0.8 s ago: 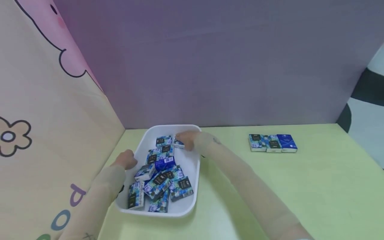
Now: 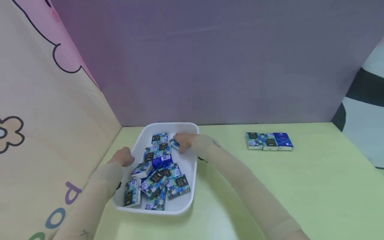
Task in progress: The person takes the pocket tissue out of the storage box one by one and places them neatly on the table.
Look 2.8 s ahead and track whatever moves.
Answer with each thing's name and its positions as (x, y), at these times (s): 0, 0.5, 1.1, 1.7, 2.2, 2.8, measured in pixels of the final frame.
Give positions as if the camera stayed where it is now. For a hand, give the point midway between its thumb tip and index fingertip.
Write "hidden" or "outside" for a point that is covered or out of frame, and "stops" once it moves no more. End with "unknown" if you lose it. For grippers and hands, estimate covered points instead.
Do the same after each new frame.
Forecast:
blue floral pocket tissue pack: (176, 143) (178, 146) (178, 147) (178, 143) (182, 137) hidden
right hand: (178, 145) (182, 149) (179, 150) (179, 146) (184, 139) unknown

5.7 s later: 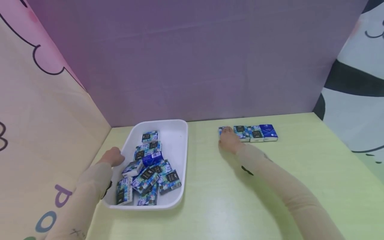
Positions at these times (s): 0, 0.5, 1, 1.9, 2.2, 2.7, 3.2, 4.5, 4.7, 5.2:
blue floral pocket tissue pack: (145, 180) (145, 180) (145, 180) (145, 180) (145, 180) (145, 180) (144, 183) (146, 189) stops

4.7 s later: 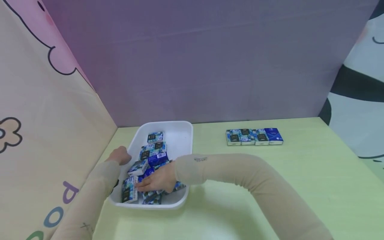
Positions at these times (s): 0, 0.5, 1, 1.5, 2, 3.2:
blue floral pocket tissue pack: (151, 190) (152, 191) (155, 192) (155, 191) (158, 183) hidden
right hand: (152, 191) (154, 193) (157, 194) (157, 192) (159, 183) unknown

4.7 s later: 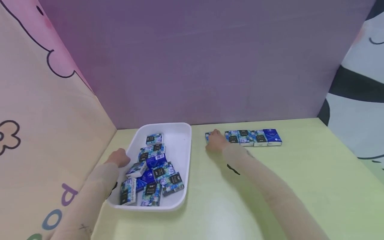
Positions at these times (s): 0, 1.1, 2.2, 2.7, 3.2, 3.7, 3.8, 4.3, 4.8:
right hand: (210, 141) (214, 144) (217, 146) (211, 145) (177, 169) (175, 182) (175, 183) (172, 185) (169, 186)

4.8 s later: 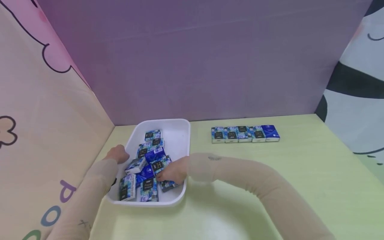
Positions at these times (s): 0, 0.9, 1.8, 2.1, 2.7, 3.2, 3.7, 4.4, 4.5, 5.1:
blue floral pocket tissue pack: (170, 183) (169, 183) (170, 183) (169, 181) (168, 171) (177, 158) (196, 150) (218, 151) (218, 152) (218, 155)
right hand: (168, 182) (168, 184) (172, 184) (168, 182) (169, 173) (178, 159) (198, 150) (219, 152) (220, 153) (221, 156)

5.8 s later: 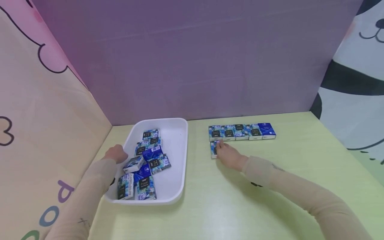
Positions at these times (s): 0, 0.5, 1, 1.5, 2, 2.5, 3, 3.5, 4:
blue floral pocket tissue pack: (159, 163) (159, 163) (159, 163) (159, 163) (159, 167) (159, 169) (161, 158) (189, 142) (217, 141)
right hand: (218, 150) (218, 147) (198, 149) (163, 165) (160, 166) (161, 168) (163, 158) (192, 143) (220, 142)

